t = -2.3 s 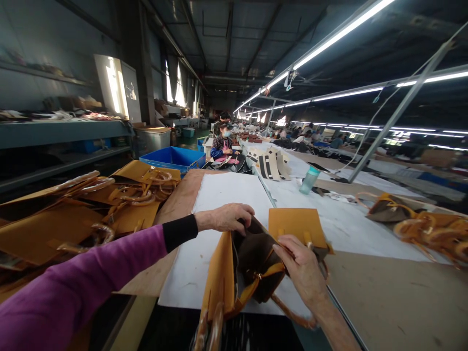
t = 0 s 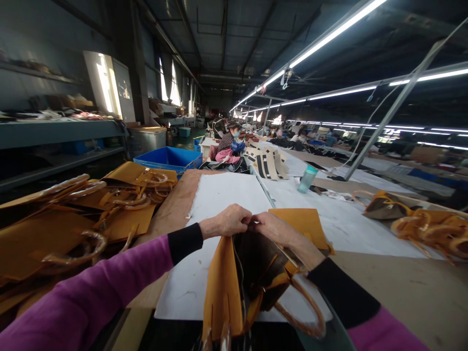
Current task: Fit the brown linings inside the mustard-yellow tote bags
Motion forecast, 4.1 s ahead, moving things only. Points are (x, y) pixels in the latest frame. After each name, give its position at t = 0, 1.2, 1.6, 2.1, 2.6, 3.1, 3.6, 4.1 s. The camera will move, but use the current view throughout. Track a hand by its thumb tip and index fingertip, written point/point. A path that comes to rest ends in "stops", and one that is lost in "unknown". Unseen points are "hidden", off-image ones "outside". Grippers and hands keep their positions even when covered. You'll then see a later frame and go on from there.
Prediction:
mustard-yellow tote bag with brown lining: (245, 276) (254, 280) (242, 277) (238, 266) (234, 265) (234, 263) (238, 264) (239, 267)
left hand: (242, 227)/(242, 227) (254, 248)/(253, 231) (208, 266)/(213, 262) (208, 247)/(210, 243) (212, 236)/(211, 240) (220, 228)/(226, 229) (246, 232)/(249, 231) (248, 232)/(248, 234)
right hand: (252, 229)/(247, 231) (263, 233)/(264, 241) (263, 233)/(267, 244) (268, 243)/(276, 257) (267, 244)/(276, 259) (266, 243)/(274, 259) (266, 242)/(273, 259) (259, 236)/(260, 245)

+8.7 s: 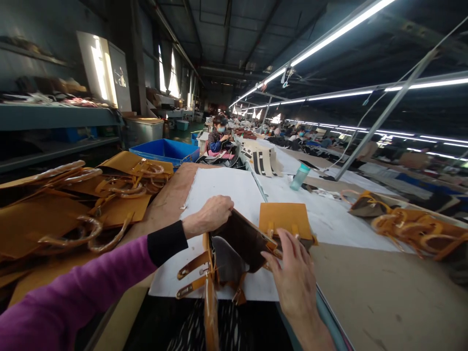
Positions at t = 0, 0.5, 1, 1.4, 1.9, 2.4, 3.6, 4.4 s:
mustard-yellow tote bag with brown lining: (235, 249) (231, 245) (234, 245) (232, 245) (232, 244) (233, 243) (236, 260) (239, 258)
left hand: (227, 212)/(228, 216) (229, 213)/(227, 218) (230, 210)/(229, 215) (232, 212)/(232, 218) (230, 208)/(231, 214) (230, 208)/(233, 213) (235, 216)/(241, 220) (209, 225)/(223, 203)
right hand: (266, 252)/(274, 234) (264, 231)/(264, 234) (258, 226)/(258, 226) (258, 224)/(257, 223) (254, 220)/(254, 224) (250, 215)/(251, 220) (269, 245)/(270, 258) unknown

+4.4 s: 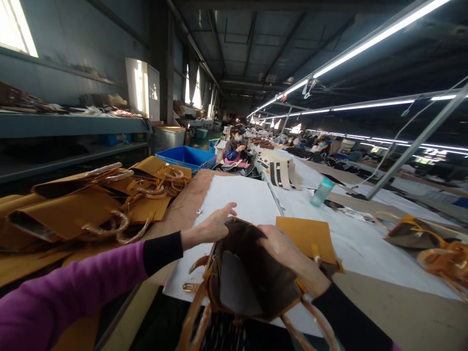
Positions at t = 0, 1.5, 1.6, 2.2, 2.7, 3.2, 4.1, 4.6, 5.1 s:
left hand: (224, 232)/(239, 212) (252, 223)/(261, 215) (252, 223)/(261, 215) (245, 238)/(249, 216) (236, 237)/(243, 232) (234, 230)/(241, 231) (240, 247)/(243, 248) (240, 246)/(243, 245) (244, 242)/(248, 245)

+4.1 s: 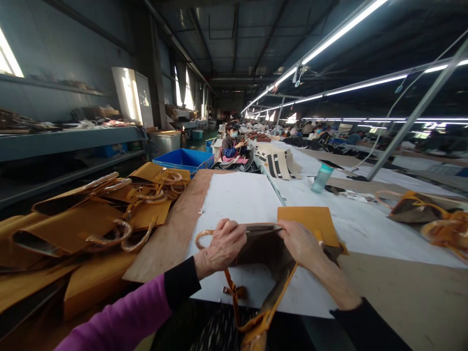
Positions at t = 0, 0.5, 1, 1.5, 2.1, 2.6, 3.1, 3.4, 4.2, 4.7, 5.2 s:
mustard-yellow tote bag with brown lining: (260, 268) (258, 264) (259, 265) (260, 260) (259, 263) (258, 262) (257, 260) (255, 260) (255, 259) (253, 257) (252, 263)
left hand: (241, 240)/(244, 242) (240, 240)/(244, 238) (243, 235)/(248, 238) (241, 219)/(247, 218) (263, 225)/(260, 227) (261, 221)/(264, 224) (241, 224)/(242, 217) (233, 227)/(234, 227) (237, 221)/(237, 224) stops
right hand: (279, 231)/(277, 237) (279, 229)/(274, 234) (278, 228)/(276, 234) (275, 227)/(279, 237) (274, 223)/(278, 235) (269, 221)/(268, 229) (268, 221)/(272, 231) (268, 220)/(275, 231) (267, 221)/(273, 233) (261, 221)/(266, 230) (241, 221)/(243, 232)

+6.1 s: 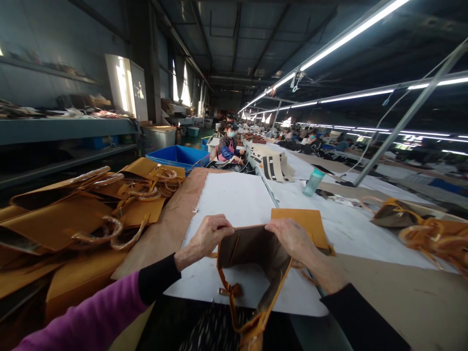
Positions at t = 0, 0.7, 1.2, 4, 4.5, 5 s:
mustard-yellow tote bag with brown lining: (253, 268) (257, 279) (267, 284) hidden hidden hidden
mustard-yellow tote bag with brown lining: (301, 229) (301, 229) (301, 229) (301, 229) (300, 227) (313, 227)
left hand: (231, 231)/(232, 237) (240, 233)/(238, 236) (261, 230)/(263, 229) (223, 260)/(234, 267) unknown
right hand: (267, 226)/(272, 238) (276, 228)/(275, 239) (283, 247)/(281, 250) (312, 290)/(308, 286) (299, 248)/(300, 249) (327, 241)/(319, 247)

